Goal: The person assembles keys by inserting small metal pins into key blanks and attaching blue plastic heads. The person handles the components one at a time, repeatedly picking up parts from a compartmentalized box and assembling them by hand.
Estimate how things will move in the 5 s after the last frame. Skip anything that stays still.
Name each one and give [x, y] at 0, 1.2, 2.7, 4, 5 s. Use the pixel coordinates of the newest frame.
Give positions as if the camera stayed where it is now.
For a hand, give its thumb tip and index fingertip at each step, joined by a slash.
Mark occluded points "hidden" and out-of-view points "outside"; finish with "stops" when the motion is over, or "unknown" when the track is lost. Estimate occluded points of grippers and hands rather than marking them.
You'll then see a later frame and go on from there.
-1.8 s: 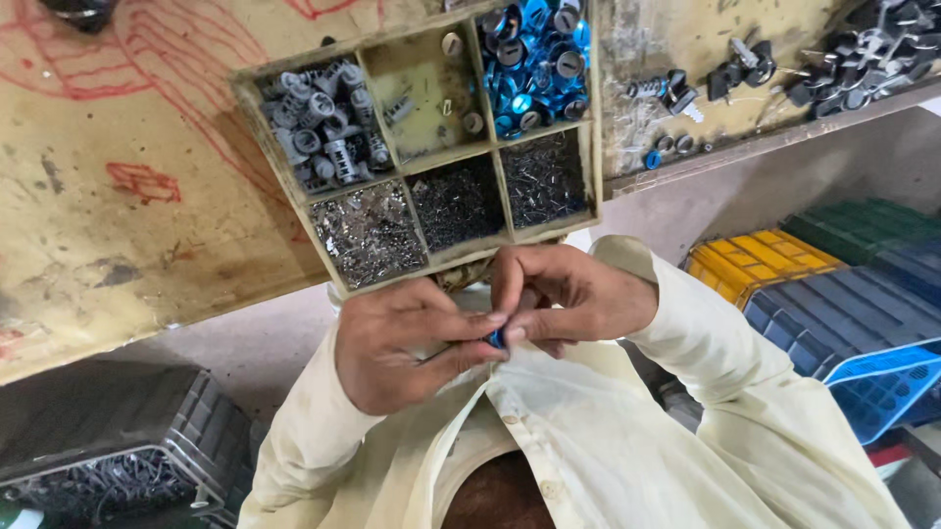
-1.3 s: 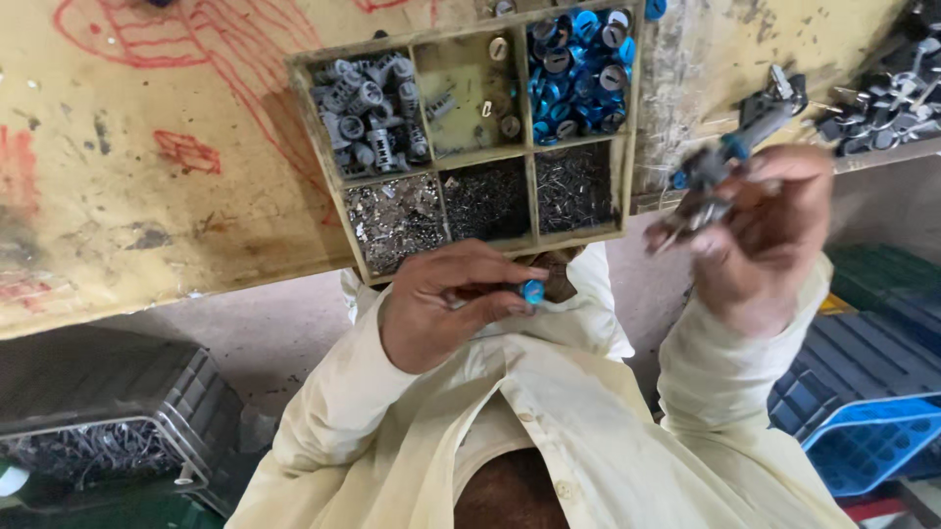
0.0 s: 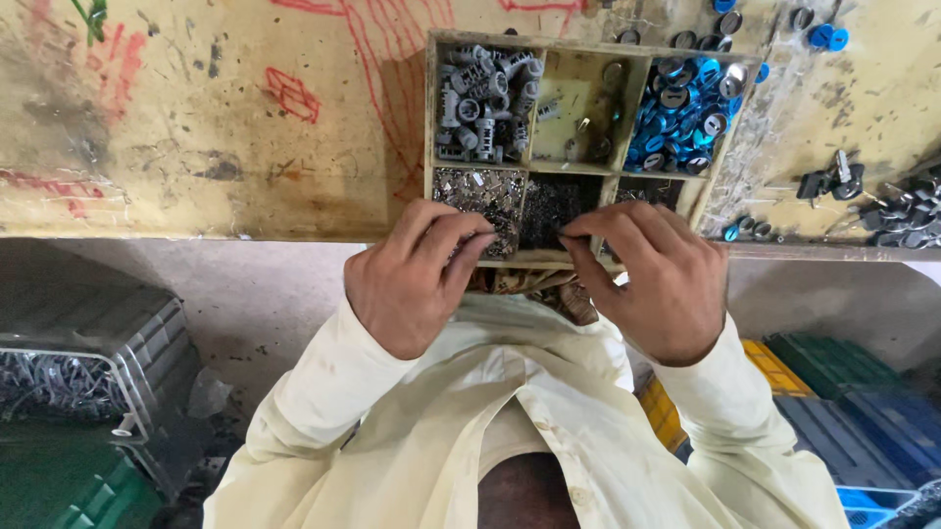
tiny metal shutter with spring: hidden hidden [564, 269] [526, 268] [557, 265]
left hand: [489, 245]/[483, 232] [554, 248]/[563, 227] [560, 276]/[566, 260] [522, 286]/[520, 269] [541, 274]/[535, 259]
right hand: [572, 242]/[576, 231] [592, 241]/[597, 229] [631, 228]/[638, 219] [560, 282]/[552, 273] [574, 277]/[596, 241]

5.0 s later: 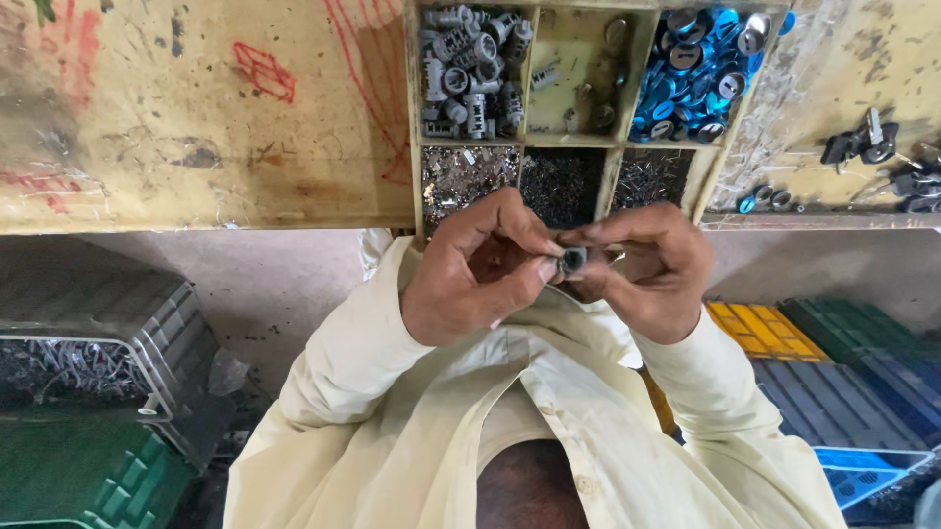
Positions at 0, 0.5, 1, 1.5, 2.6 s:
grey lock cylinder: [573, 260] [556, 238] [579, 283] [588, 255] [603, 303]
blue lock cap: hidden hidden hidden [688, 156] [614, 306]
left hand: [540, 270]/[533, 254] [551, 269]/[526, 249] [565, 291]/[589, 249] [576, 282]/[593, 235] [600, 332]/[617, 286]
right hand: [577, 267]/[601, 228] [583, 256]/[587, 242] [575, 290]/[605, 292] [683, 175]/[711, 170] [632, 304]/[606, 275]

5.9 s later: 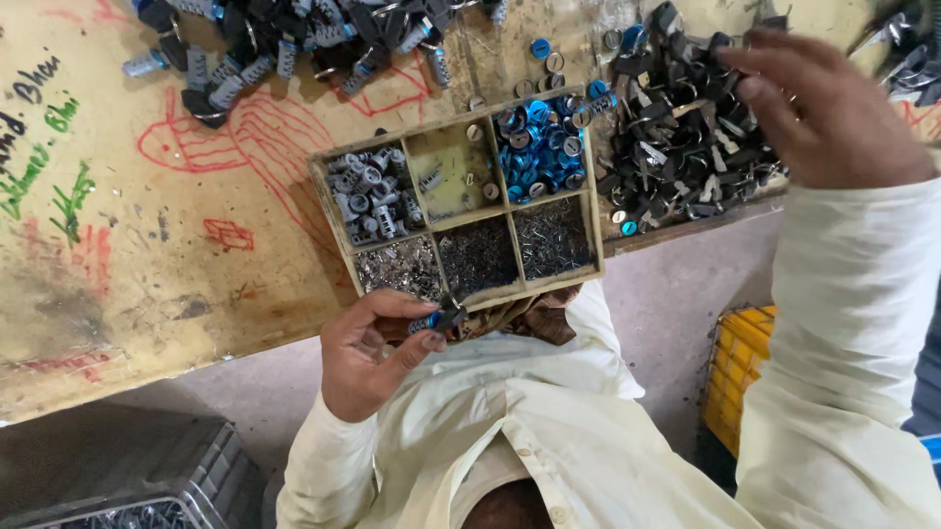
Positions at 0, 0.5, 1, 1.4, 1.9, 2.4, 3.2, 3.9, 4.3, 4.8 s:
grey lock cylinder: [419, 325] [418, 321] [427, 318] [422, 315] [412, 316] [437, 290] hidden hidden hidden hidden
blue lock cap: [434, 319] [432, 314] [442, 311] [437, 310] [428, 309] [447, 286] hidden hidden hidden hidden
black-headed key: [451, 314] [448, 311] [460, 307] [454, 304] [444, 303] [463, 282] hidden hidden hidden hidden
pile of black keys: [684, 125] [690, 124] [696, 114] [699, 113] [690, 139] [725, 118] [608, 176] stops
left hand: [430, 338]/[425, 311] [433, 332]/[424, 306] [439, 329]/[431, 304] [436, 326]/[428, 303] [430, 330]/[421, 302] [440, 303]/[444, 281] [410, 306]/[401, 298] [413, 316]/[404, 304] [403, 317]/[392, 303] [403, 315]/[390, 304]
right hand: [752, 96]/[739, 60] [851, 19]/[833, 5] [806, 57]/[821, 15] [801, 82]/[793, 58] [666, 59]/[692, 21] [646, 119]/[645, 108] [590, 210]/[584, 207] [463, 293]/[461, 280] [477, 298]/[478, 285] [477, 299]/[479, 285]

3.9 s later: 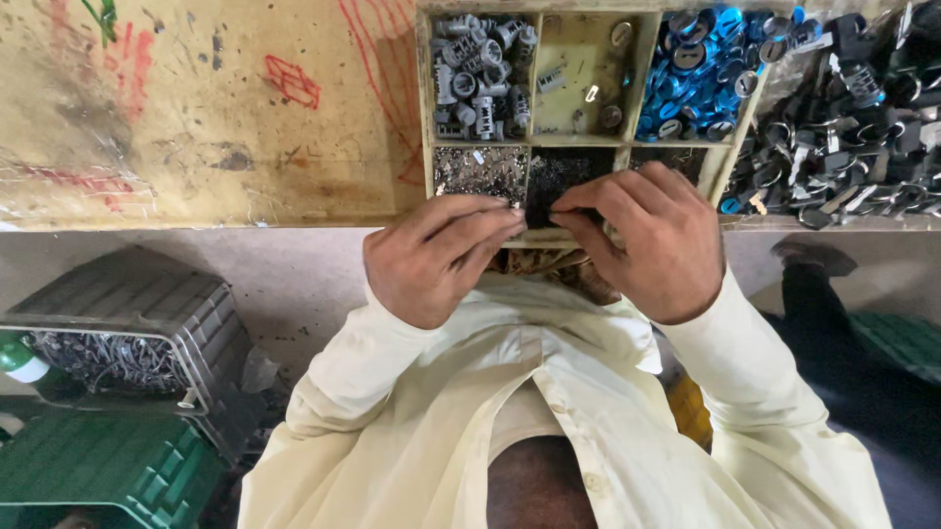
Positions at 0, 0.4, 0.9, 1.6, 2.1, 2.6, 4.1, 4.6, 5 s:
tiny metal shutter with spring: hidden hidden hidden hidden [513, 247] [578, 248] [607, 239] [591, 223] [589, 222]
left hand: [506, 231]/[506, 215] [492, 229]/[488, 210] [488, 226]/[479, 209] [493, 228]/[504, 194] [492, 248]/[496, 229] [560, 257]/[578, 238] [592, 241]/[613, 237] [573, 226]/[600, 223] [568, 227]/[595, 226]
right hand: [561, 220]/[569, 205] [571, 230]/[582, 216] [571, 230]/[583, 216] [569, 224]/[576, 203] [562, 235]/[570, 225] [606, 249]/[602, 249] [623, 245]/[645, 240] [608, 225]/[628, 223] [602, 227]/[616, 223]

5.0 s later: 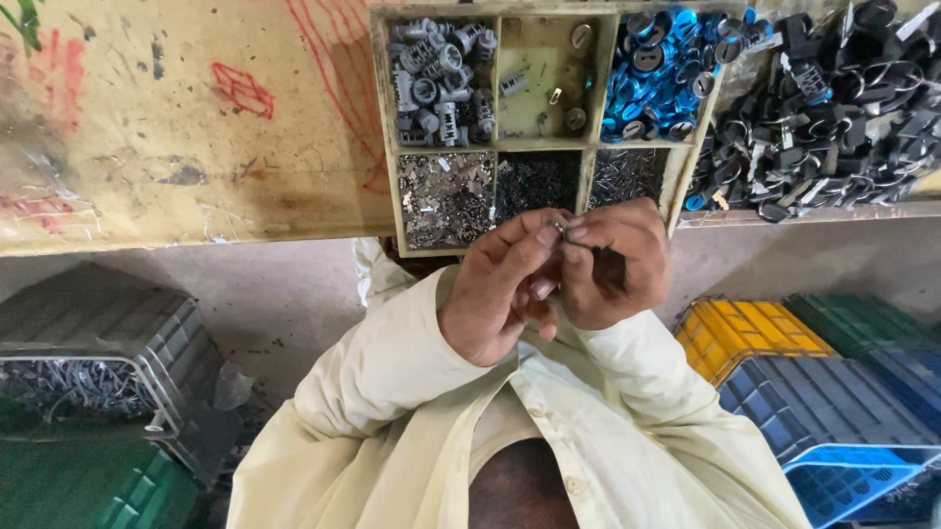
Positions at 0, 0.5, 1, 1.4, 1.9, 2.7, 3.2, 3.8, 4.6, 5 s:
grey lock cylinder: hidden hidden hidden hidden [520, 243] [531, 243] [575, 288] [575, 249] [564, 250] [553, 274]
blue lock cap: hidden hidden hidden hidden hidden hidden hidden hidden [579, 241] [562, 276]
tiny metal shutter with spring: [560, 229] [543, 231] [525, 242] [452, 258] [498, 253] hidden hidden hidden hidden hidden
left hand: [540, 234]/[567, 232] [526, 238]/[543, 227] [514, 254]/[521, 238] [446, 265]/[454, 250] [475, 265]/[472, 246] [521, 265]/[496, 245] [557, 302]/[576, 256] [562, 290]/[587, 259] [553, 263]/[576, 230] [554, 298]/[564, 257]
right hand: [573, 234]/[587, 230] [560, 234]/[572, 230] [536, 240]/[552, 240] [477, 279]/[461, 234] [526, 258]/[542, 230] [558, 247]/[552, 237] [559, 282]/[587, 287] [666, 129]/[652, 124] [593, 255]/[603, 230] [586, 283]/[593, 260]

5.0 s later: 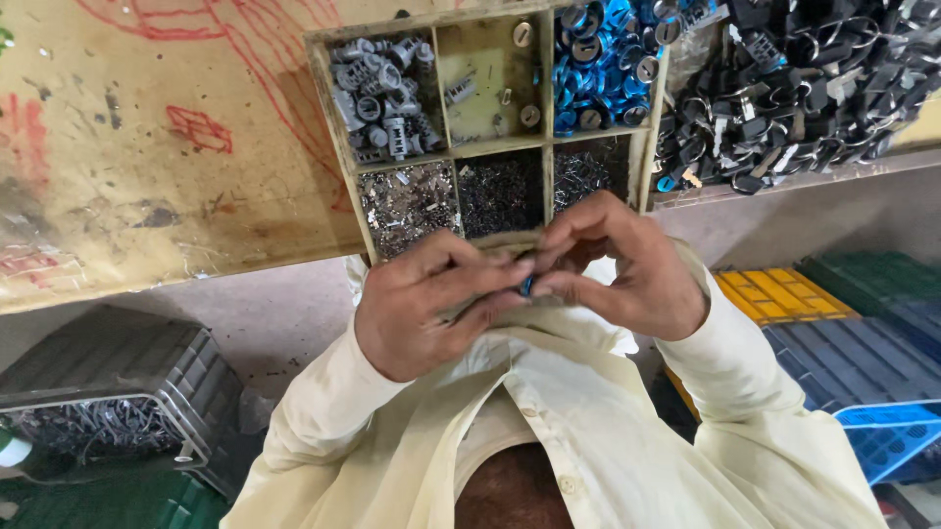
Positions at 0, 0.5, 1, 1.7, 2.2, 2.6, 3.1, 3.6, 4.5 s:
grey lock cylinder: [518, 282] [531, 280] [539, 264] [481, 264] hidden hidden hidden hidden hidden
blue lock cap: [526, 284] [550, 285] [562, 266] [499, 261] hidden hidden hidden hidden hidden
black keys with lock cylinder: [763, 53] [774, 67] [619, 219] [543, 276] hidden hidden hidden hidden hidden
tiny metal shutter with spring: hidden hidden hidden hidden hidden hidden [453, 250] [512, 264] [501, 256]
left hand: [518, 307]/[521, 266] [537, 301]/[545, 263] [543, 286]/[556, 249] [483, 281]/[495, 256] [432, 285]/[422, 254] [416, 273]/[404, 259] [437, 254]/[431, 237] [489, 274]/[501, 245] [494, 276]/[495, 253]
right hand: [556, 286]/[558, 263] [796, 129]/[850, 107] [620, 251]/[648, 234] [572, 261]/[562, 258] [551, 133]/[587, 54] [506, 248]/[507, 237] [509, 263]/[517, 249] [538, 267]/[530, 260] [580, 201]/[587, 197]

